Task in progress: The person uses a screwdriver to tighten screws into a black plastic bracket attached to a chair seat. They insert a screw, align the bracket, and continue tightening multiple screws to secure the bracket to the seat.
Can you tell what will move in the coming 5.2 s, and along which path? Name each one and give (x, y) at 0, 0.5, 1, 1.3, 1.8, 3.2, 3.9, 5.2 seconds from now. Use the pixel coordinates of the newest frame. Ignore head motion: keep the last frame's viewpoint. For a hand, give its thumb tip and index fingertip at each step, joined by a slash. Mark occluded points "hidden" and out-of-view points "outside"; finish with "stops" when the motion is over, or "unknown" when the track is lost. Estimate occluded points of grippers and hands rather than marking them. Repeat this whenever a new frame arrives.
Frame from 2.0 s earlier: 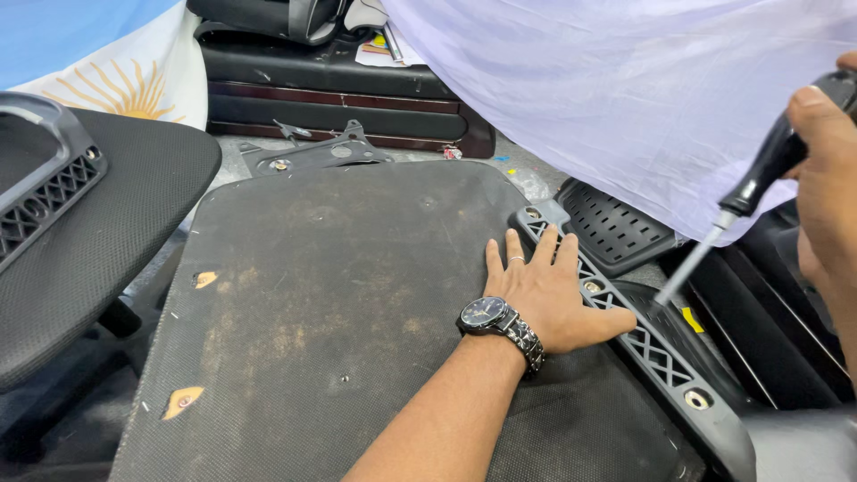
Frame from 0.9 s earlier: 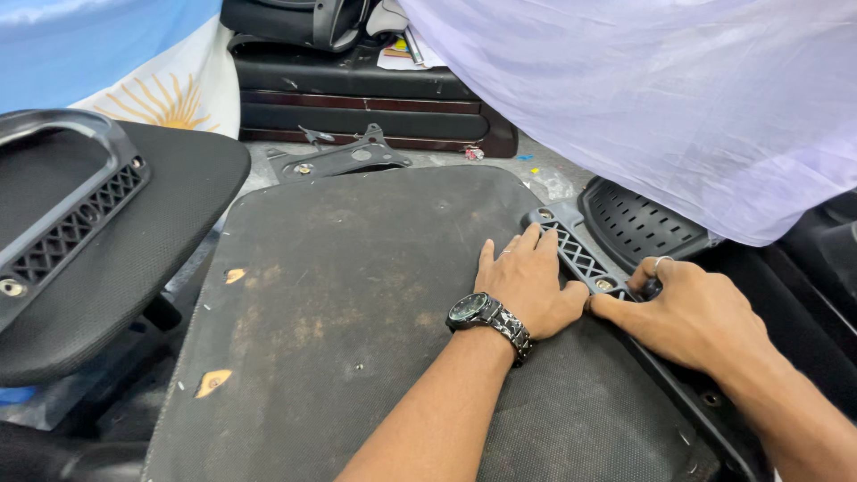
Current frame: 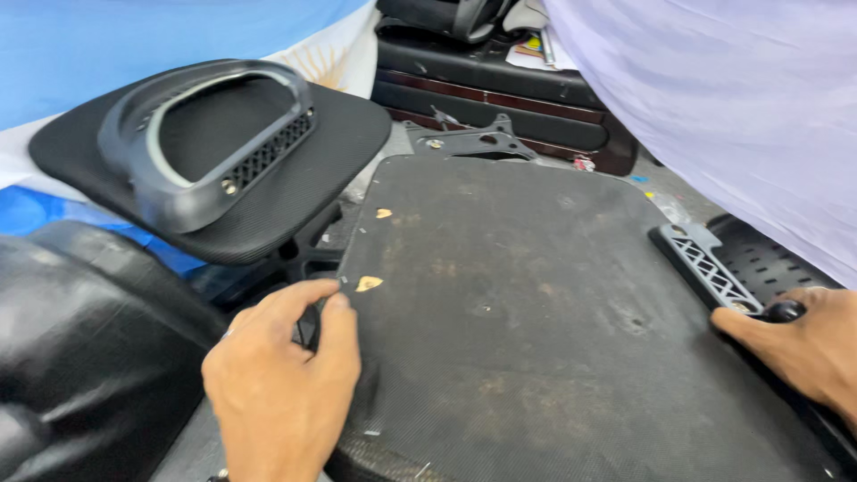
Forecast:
black-handled screwdriver: (785, 312) (757, 296) (768, 294) (770, 300) (771, 305) outside outside outside
black plastic lattice armrest bracket: (757, 325) (739, 313) (750, 310) (753, 321) (753, 322) (760, 339) (763, 350) (742, 341)
brass-colored screw: hidden hidden hidden hidden (165, 451) (610, 154) (682, 231) (653, 225)
left hand: (340, 304)/(326, 290) outside outside outside (151, 444)/(161, 446) (586, 169)/(604, 149) (688, 233)/(687, 213) (665, 228)/(669, 222)
right hand: (722, 321)/(762, 336) (708, 313)/(765, 323) (708, 314)/(776, 322) (715, 319)/(793, 324) (713, 326)/(797, 330) (721, 323)/(775, 314) (724, 336)/(779, 332) (706, 332)/(761, 332)

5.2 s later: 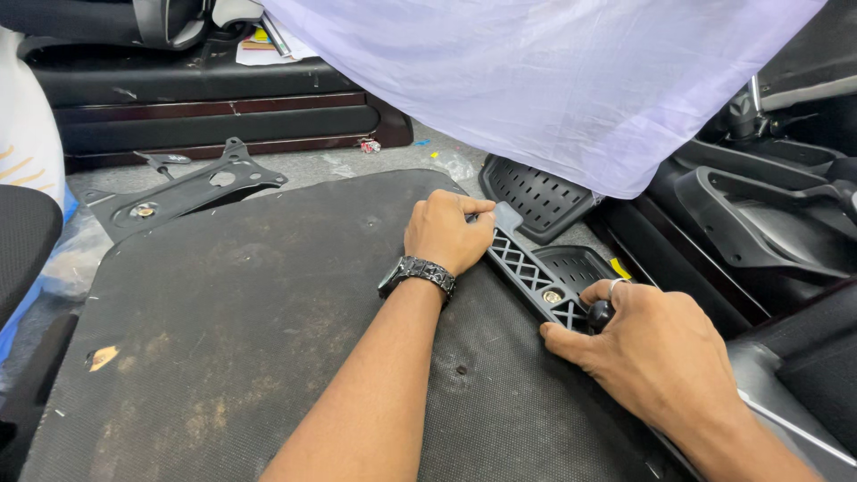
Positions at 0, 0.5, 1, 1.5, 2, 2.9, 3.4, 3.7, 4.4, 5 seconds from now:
black-handled screwdriver: (696, 371) (698, 370) (700, 369) (703, 374) (701, 291) (630, 245) (656, 211) (604, 285) (577, 250) (586, 270)
black plastic lattice armrest bracket: (580, 327) (580, 324) (579, 324) (581, 325) (588, 324) (590, 322) (594, 326) (595, 325) (564, 305) (552, 294)
left hand: (487, 216)/(490, 205) (488, 213)/(484, 211) (483, 215)/(484, 206) (486, 212)/(488, 204) (482, 212)/(487, 200) (489, 210)/(491, 200) (485, 208)/(487, 202) (485, 198)/(486, 194) (452, 182)/(455, 190) (450, 187)/(453, 191)
right hand: (548, 333)/(593, 307) (548, 333)/(593, 305) (548, 335)/(594, 305) (550, 338)/(601, 306) (588, 188)/(629, 210) (556, 146)/(565, 160) (591, 87)/(604, 118) (506, 259)/(550, 223) (510, 255)/(526, 247) (532, 282)/(553, 262)

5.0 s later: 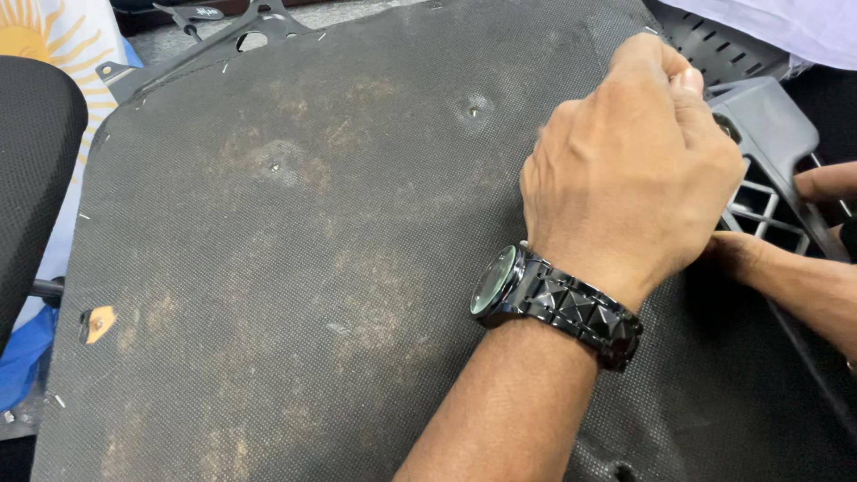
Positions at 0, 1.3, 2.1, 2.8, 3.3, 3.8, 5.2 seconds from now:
black-handled screwdriver: (850, 241) hidden outside outside outside outside outside
black plastic lattice armrest bracket: (817, 301) (824, 321) outside outside outside outside outside
left hand: (689, 81)/(678, 89) (672, 76)/(649, 87) (742, 100)/(730, 98) (727, 143)/(714, 125) (721, 140)/(709, 127) (721, 147)/(711, 125) (715, 149)/(710, 124)
right hand: (726, 247)/(767, 214) (731, 281)/(806, 195) (735, 291)/(849, 202) (741, 291)/(811, 199) outside unknown

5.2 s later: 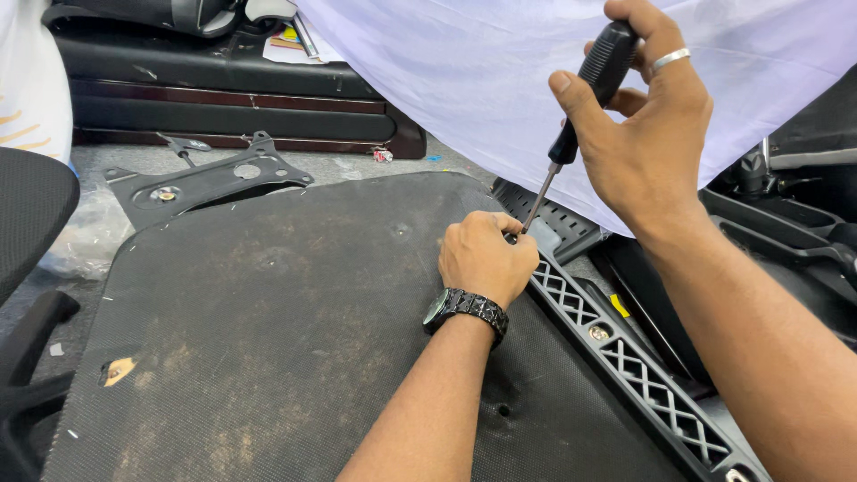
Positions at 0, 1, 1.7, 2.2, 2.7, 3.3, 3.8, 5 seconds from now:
black-handled screwdriver: (568, 141) (564, 129) (551, 134) (549, 136) (553, 136) stops
black plastic lattice armrest bracket: (623, 359) (621, 358) (622, 356) (612, 353) stops
left hand: (520, 235)/(519, 224) (521, 237)/(519, 224) (521, 238)/(518, 226) (519, 240)/(514, 227) (538, 257)/(513, 236) (533, 264)/(510, 240) (532, 266)/(511, 238) (537, 266)/(515, 248)
right hand: (560, 79)/(608, 10) (575, 64)/(615, 11) (549, 74)/(598, 20) (553, 88)/(593, 30) (559, 83)/(601, 30) (552, 93)/(604, 36) (558, 88)/(609, 43) (562, 80)/(609, 39)

